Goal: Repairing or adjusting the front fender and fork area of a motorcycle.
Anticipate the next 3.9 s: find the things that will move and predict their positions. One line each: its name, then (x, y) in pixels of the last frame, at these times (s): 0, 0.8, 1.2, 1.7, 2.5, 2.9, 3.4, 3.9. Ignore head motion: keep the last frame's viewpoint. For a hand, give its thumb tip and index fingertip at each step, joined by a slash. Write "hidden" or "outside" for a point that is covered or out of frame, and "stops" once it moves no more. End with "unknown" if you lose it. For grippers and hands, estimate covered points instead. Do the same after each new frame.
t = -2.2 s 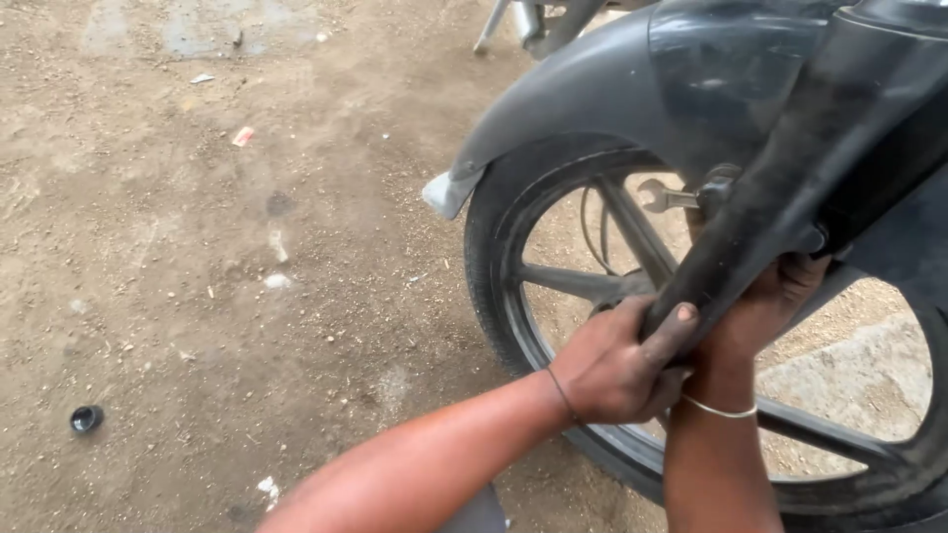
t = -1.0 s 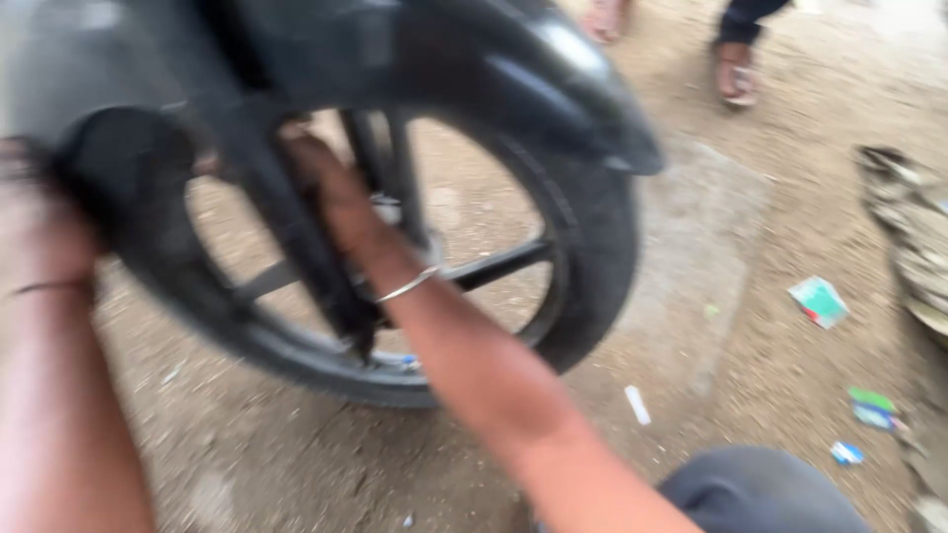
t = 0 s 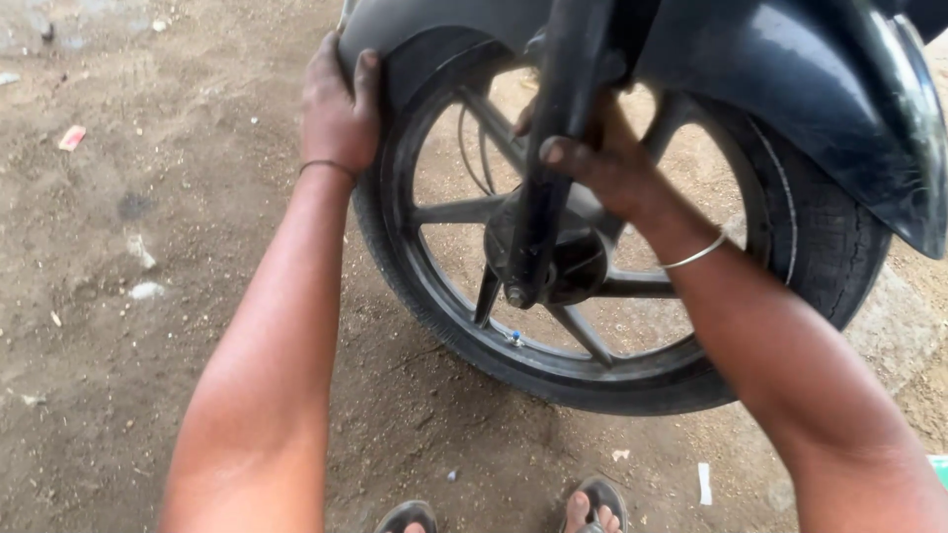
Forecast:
motorcycle front wheel with black fender and fork: (607, 170) (606, 170) (581, 175) (624, 209) (543, 247) (464, 245) (485, 240) (602, 211)
left hand: (368, 53)/(327, 32) (383, 18)/outside (596, 104)/(497, 35) (583, 128)/(522, 35) (436, 353)/(460, 340) (343, 278)/(365, 242) (433, 157)/(463, 123) (544, 61)/(532, 3)
right hand: (545, 155)/(535, 112) (582, 131)/(541, 138) (668, 247)/(651, 247) (791, 323)/(766, 317) (568, 383)/(544, 361) (602, 114)/(577, 124) (582, 67)/(562, 77) (723, 139)/(705, 149)

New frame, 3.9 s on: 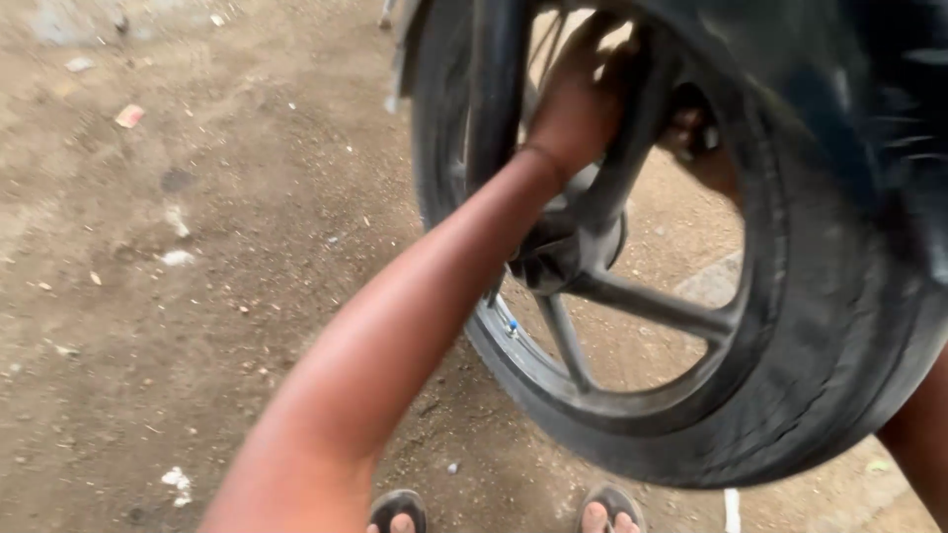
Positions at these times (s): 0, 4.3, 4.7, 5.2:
motorcycle front wheel with black fender and fork: (667, 200) (605, 160) stops
left hand: (626, 56)/(620, 5) (651, 63)/(652, 64) (643, 49)/(636, 54) (653, 65)/(653, 67)
right hand: (796, 138)/(776, 147) (806, 122)/(775, 131) (702, 169)/(680, 173) unknown

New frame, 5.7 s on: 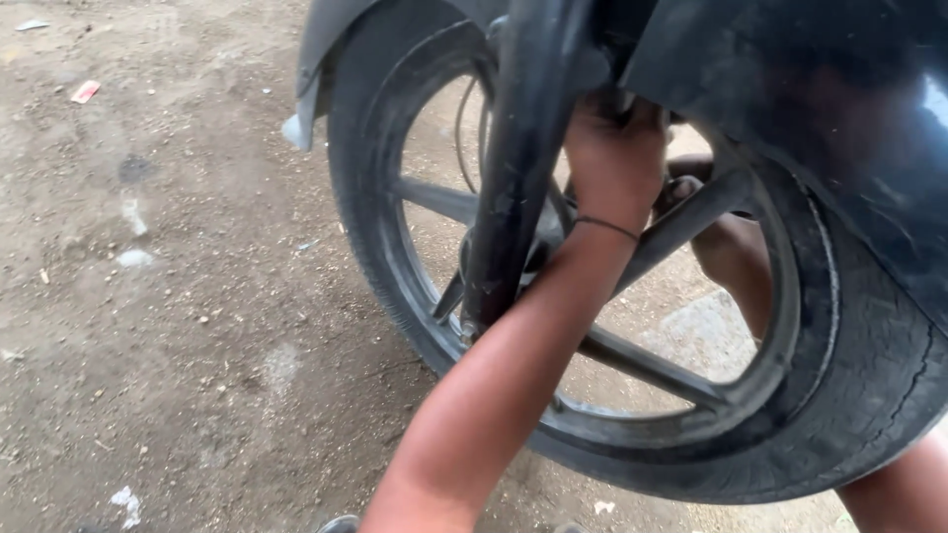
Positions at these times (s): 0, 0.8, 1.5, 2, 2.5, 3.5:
motorcycle front wheel with black fender and fork: (622, 207) (624, 206) (609, 220) (627, 241) (617, 257) (541, 253)
left hand: (663, 88)/(661, 105) (636, 149)/(588, 86) (613, 170)/(606, 157) (624, 153)/(629, 162) (627, 141)/(641, 150) (473, 170)/(490, 174)
right hand: (907, 248)/(892, 246) (675, 211)/(684, 219) (725, 213)/(713, 220) (732, 232)/(709, 239) (725, 294)/(692, 295) (674, 196)/(614, 196)

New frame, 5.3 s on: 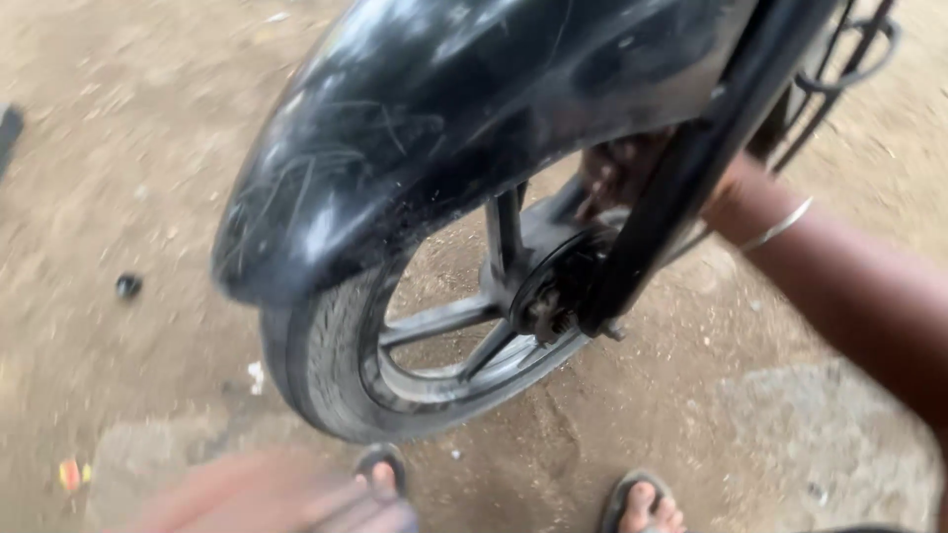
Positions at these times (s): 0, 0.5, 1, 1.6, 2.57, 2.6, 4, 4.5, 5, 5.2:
motorcycle front wheel with black fender and fork: (496, 207) (458, 204) (463, 193) stops
right hand: (648, 193)/(622, 177) (586, 142)/(562, 116) (622, 149)/(604, 145) (678, 122)/(601, 135) (714, 105)/(655, 111) (713, 103)/(654, 112) (698, 106)/(675, 178) (714, 113)/(692, 166) (677, 117)/(647, 132) (654, 133)/(609, 147)

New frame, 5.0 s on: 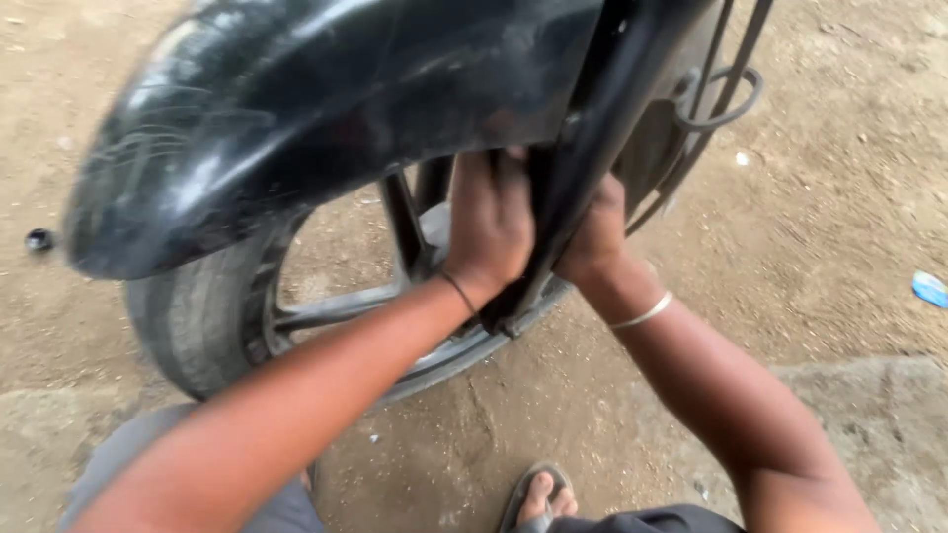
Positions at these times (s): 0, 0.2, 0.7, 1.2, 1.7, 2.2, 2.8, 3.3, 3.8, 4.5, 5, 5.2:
left hand: (521, 151)/(523, 121) (536, 168)/(517, 122) (533, 162)/(524, 170) (517, 176)/(524, 172) (533, 163)/(527, 163) (527, 155)/(526, 132) (506, 158)/(518, 157) (518, 137)/(523, 148) (484, 144)/(493, 145) (481, 152)/(488, 177) (478, 160)/(485, 173) (479, 160)/(478, 178)
right hand: (582, 144)/(555, 155) (561, 156)/(522, 165) (578, 166)/(529, 199) (560, 175)/(565, 212) (550, 177)/(541, 196) (501, 202)/(511, 219) (497, 187)/(487, 163) (604, 148)/(575, 150) (591, 158)/(571, 170) (590, 111)/(558, 173) (604, 110)/(581, 188) (606, 111)/(586, 173)

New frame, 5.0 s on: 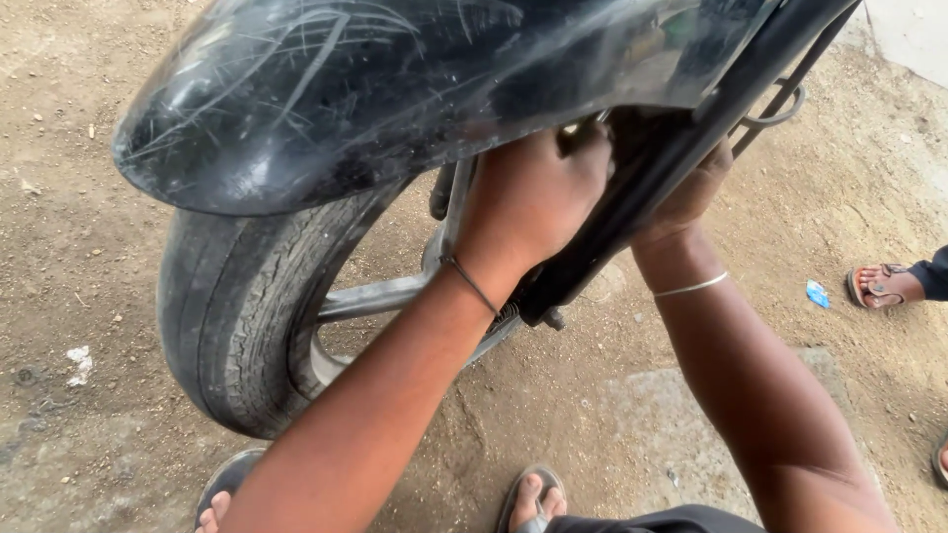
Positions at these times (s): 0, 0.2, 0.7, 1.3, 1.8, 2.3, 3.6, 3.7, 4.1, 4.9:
left hand: (596, 133)/(592, 148) (592, 133)/(581, 153) (609, 123)/(601, 128) (617, 142)/(618, 157) (629, 143)/(632, 152) (645, 146)/(634, 170) (596, 144)/(596, 139) (595, 145)/(594, 141) (612, 139)/(592, 135) (625, 157)/(604, 157)
right hand: (712, 95)/(674, 172) (702, 97)/(677, 158) (711, 102)/(687, 166) (713, 110)/(688, 169) (725, 110)/(690, 158) (728, 120)/(709, 175) (664, 137)/(628, 136) (660, 138)/(625, 138) (682, 149)/(652, 153) (702, 157)/(682, 173)

